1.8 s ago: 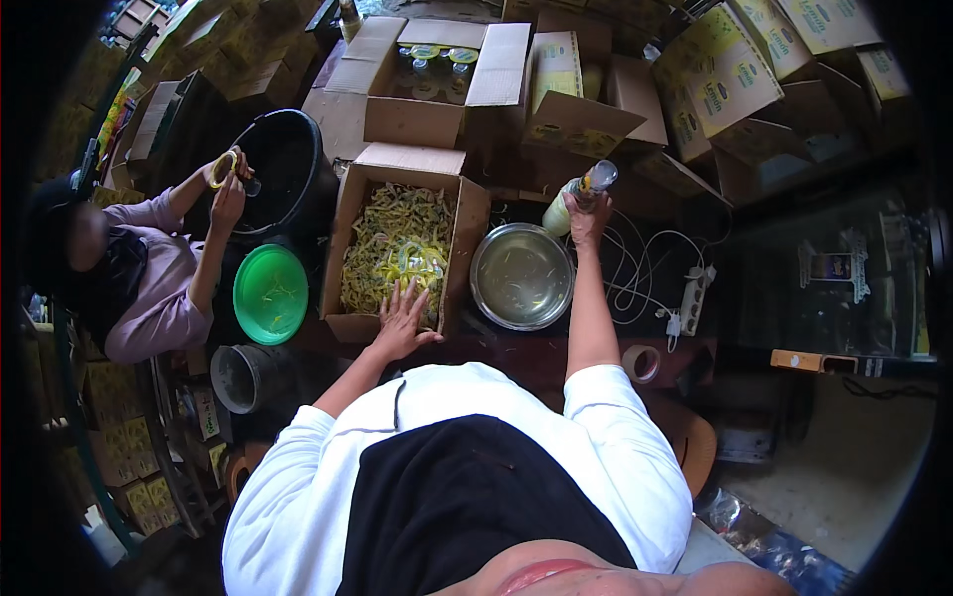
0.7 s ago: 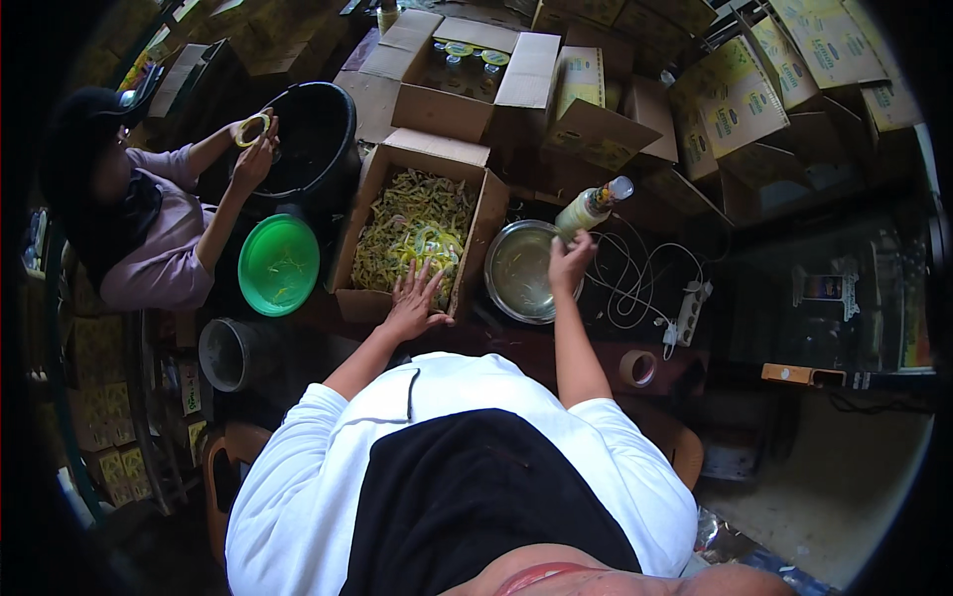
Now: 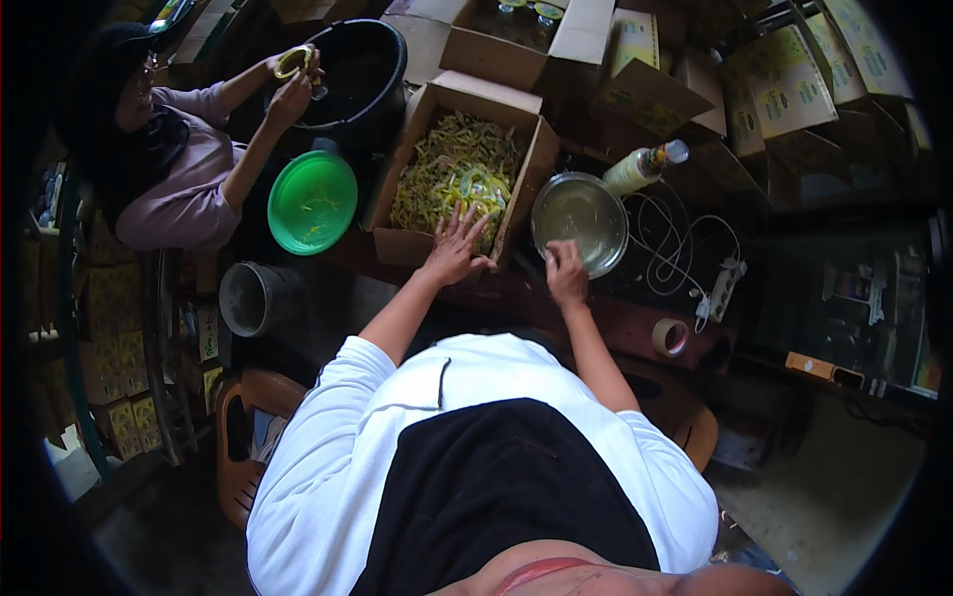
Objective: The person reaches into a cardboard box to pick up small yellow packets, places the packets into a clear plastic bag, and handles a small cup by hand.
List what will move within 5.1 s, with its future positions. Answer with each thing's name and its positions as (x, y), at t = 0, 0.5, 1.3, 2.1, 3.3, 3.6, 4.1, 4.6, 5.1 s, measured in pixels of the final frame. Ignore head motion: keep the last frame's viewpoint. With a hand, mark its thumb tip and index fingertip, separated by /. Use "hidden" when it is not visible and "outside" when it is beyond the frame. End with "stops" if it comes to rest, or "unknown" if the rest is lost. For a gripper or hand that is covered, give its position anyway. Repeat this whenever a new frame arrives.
clear plastic cup with yellow rim: hidden hidden hidden (506, 26) (486, 230) (499, 224) (498, 218) (540, 216) (559, 215)
small metal knife blade: (526, 264) (526, 264) hidden hidden (569, 264) (576, 251) (567, 224) (582, 214) (583, 214)
right hand: (547, 256)/(551, 247) (529, 280)/(537, 279) (532, 284)/(536, 285) (543, 338)/(549, 340) (571, 274)/(570, 267) (580, 258)/(574, 247) (572, 226)/(562, 223) (585, 220)/(585, 214) (590, 225)/(587, 214)

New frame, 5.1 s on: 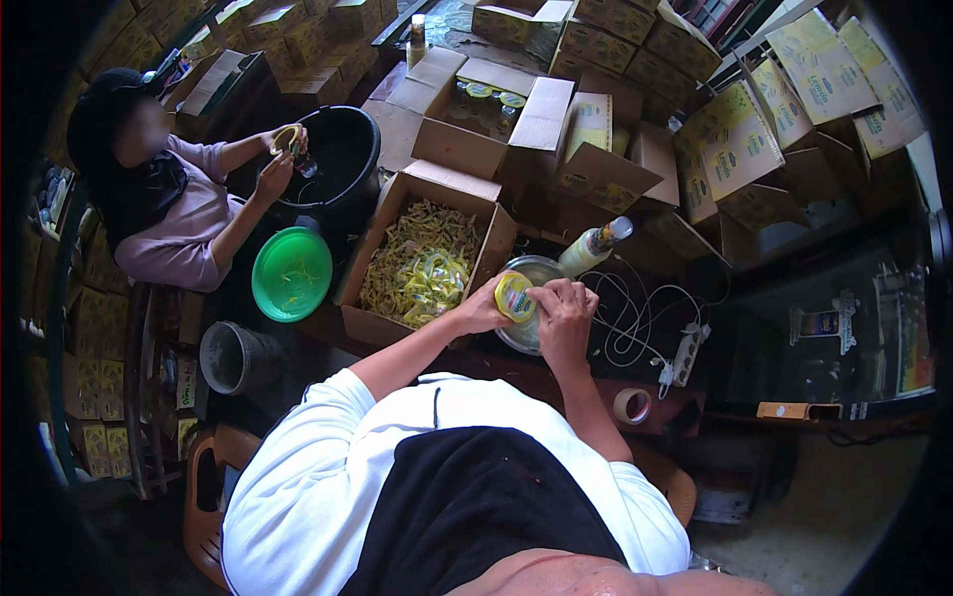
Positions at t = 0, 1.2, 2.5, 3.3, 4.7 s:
clear plastic cup with yellow rim: (512, 297) (524, 302) (547, 302) (440, 222) (333, 177)
small metal knife blade: (529, 294) (545, 303) (561, 311) (589, 323) (528, 359)
left hand: (519, 323)/(525, 283) (532, 327)/(535, 285) (551, 323)/(547, 278) (459, 239)/(438, 208) (342, 172)/(332, 183)
right hand: (537, 304)/(533, 293) (563, 311)/(557, 304) (575, 319)/(573, 314) (601, 334)/(603, 327) (535, 365)/(539, 359)

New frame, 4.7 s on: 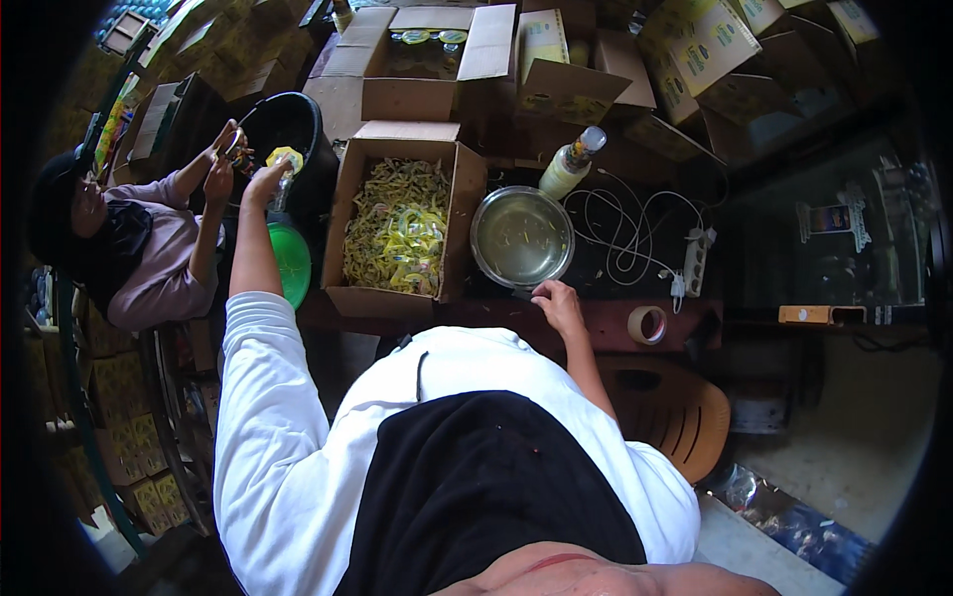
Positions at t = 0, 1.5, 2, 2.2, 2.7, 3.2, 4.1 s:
clear plastic cup with yellow rim: (283, 168) (441, 242) (489, 269) (489, 268) (484, 267) (471, 254) (477, 266)
left hand: (289, 161)/(285, 174) (454, 259)/(446, 228) (498, 289)/(494, 252) (495, 292)/(490, 254) (491, 292)/(491, 255) (479, 275)/(467, 236) (484, 286)/(479, 237)
right hand: (534, 300)/(536, 293) (511, 258)/(513, 255) (496, 263)/(509, 254) (500, 261)/(511, 254) (497, 256)/(509, 260) (590, 227)/(580, 223) (483, 256)/(494, 253)

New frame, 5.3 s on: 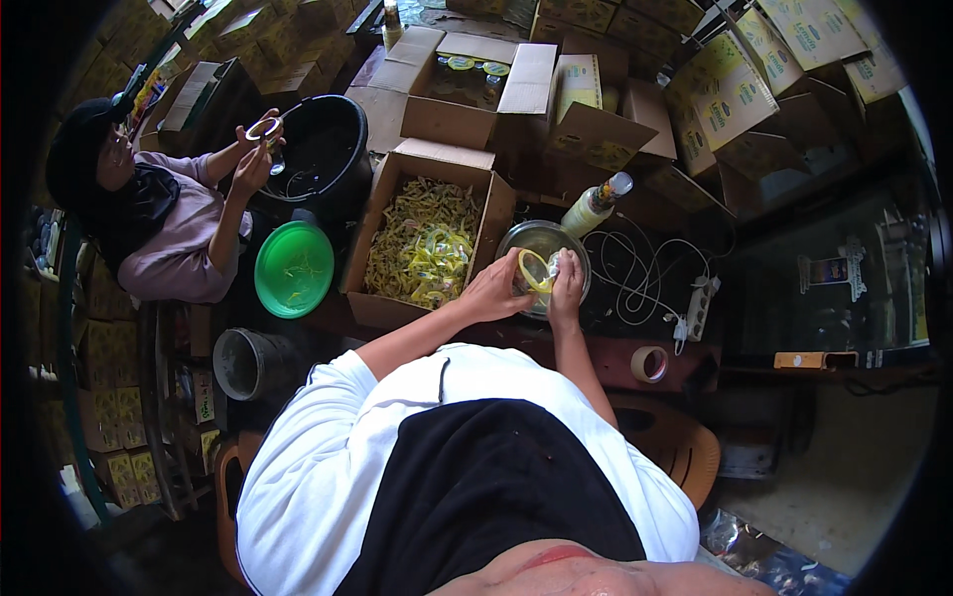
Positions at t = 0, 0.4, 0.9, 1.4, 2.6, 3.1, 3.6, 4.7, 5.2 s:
clear plastic cup with yellow rim: (529, 274) (501, 287) (527, 298) (508, 279) (511, 277) (487, 263) (489, 287) (473, 269) (397, 274)
left hand: (531, 298)/(526, 257) (509, 301)/(521, 264) (528, 316)/(527, 290) (514, 301)/(508, 268) (522, 295)/(514, 262) (499, 280)/(478, 247) (496, 309)/(491, 279) (484, 292)/(476, 250) (416, 286)/(399, 259)
right hand: (566, 252)/(554, 263) (532, 249)/(531, 262) (586, 244)/(581, 249) (526, 264)/(531, 259) (611, 246)/(609, 257) (516, 260)/(519, 256) (501, 277)/(511, 280) (547, 261)/(536, 256) (553, 277)/(554, 255)

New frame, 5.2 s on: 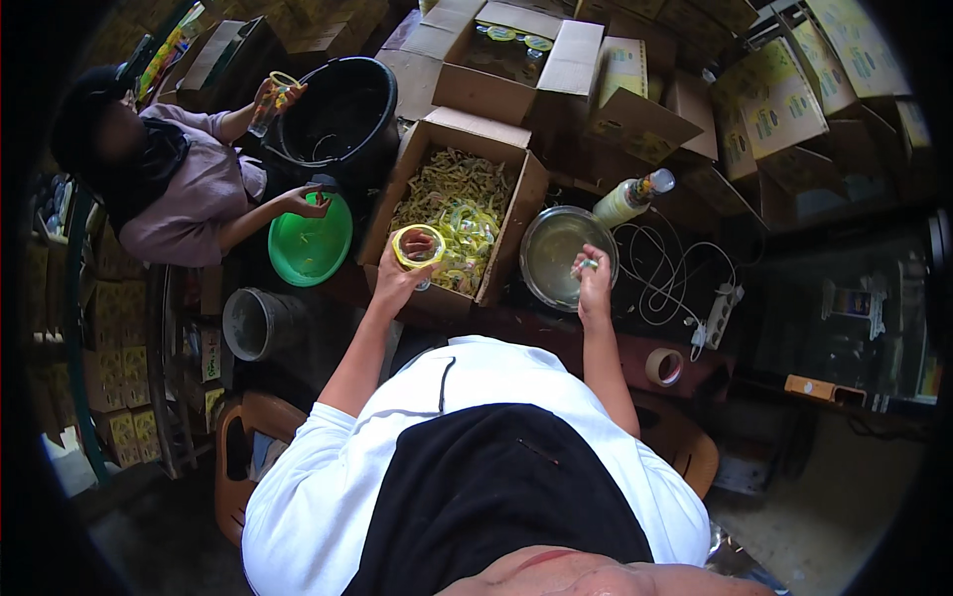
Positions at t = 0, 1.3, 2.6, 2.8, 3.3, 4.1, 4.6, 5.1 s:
clear plastic cup with yellow rim: (418, 250) (463, 256) (437, 277) (435, 283) (460, 258) (466, 246) stops
small metal knife blade: hidden hidden (567, 317) (572, 278) (528, 256) (496, 252) (493, 243) (486, 233)
left hand: (438, 265)/(422, 234) (478, 276)/(469, 242) (453, 290)/(440, 263) (453, 297)/(440, 268) (477, 275)/(456, 239) (481, 250)/(455, 216) (481, 251)/(481, 235) (478, 250)/(452, 227)
right hand: (580, 267)/(583, 245) (565, 332)/(570, 330) (575, 325)/(572, 318) (577, 288)/(577, 276) (537, 268)/(536, 263) (504, 268)/(505, 255) (498, 260)/(499, 246) (490, 245)/(492, 239)

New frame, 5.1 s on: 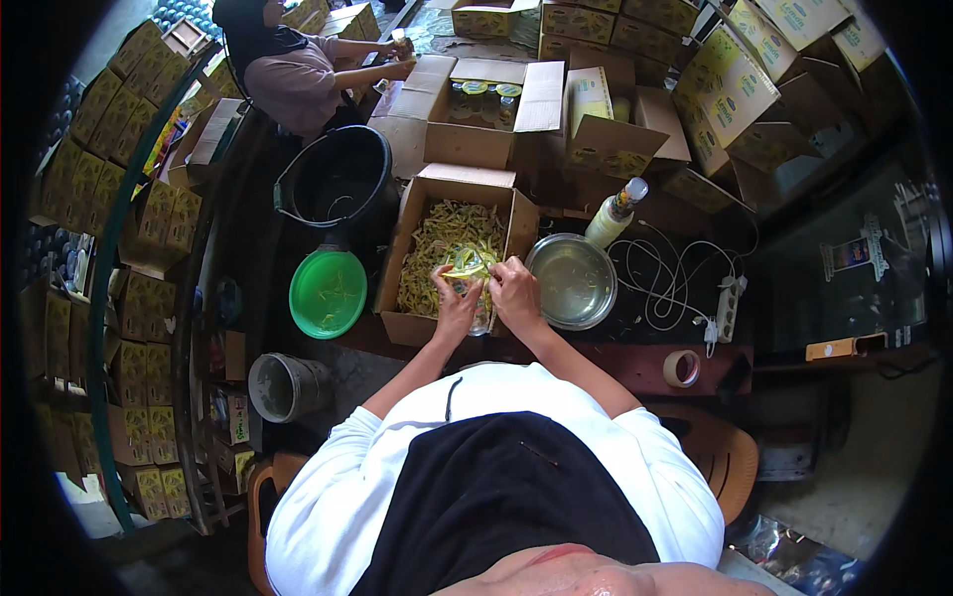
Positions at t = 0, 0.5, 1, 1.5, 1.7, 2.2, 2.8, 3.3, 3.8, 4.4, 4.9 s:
small metal knife blade: (487, 268) (510, 262) (557, 290) (539, 273) (520, 266) (498, 270) (519, 256) (554, 276) (495, 271) (491, 265) (571, 292)
left hand: (482, 285)/(456, 268) (491, 277)/(465, 252) (476, 284)/(468, 273) (467, 277)/(464, 268) (475, 273)/(471, 267) stops
right hand: (492, 278)/(493, 273) (516, 273)/(517, 263) (564, 297)/(562, 285) (542, 282)/(538, 274) (524, 274)/(523, 266) (506, 274)/(505, 266) (522, 261)/(522, 256) (560, 286)/(558, 279) (503, 278)/(501, 270) (494, 274)/(493, 266) (568, 299)/(568, 294)

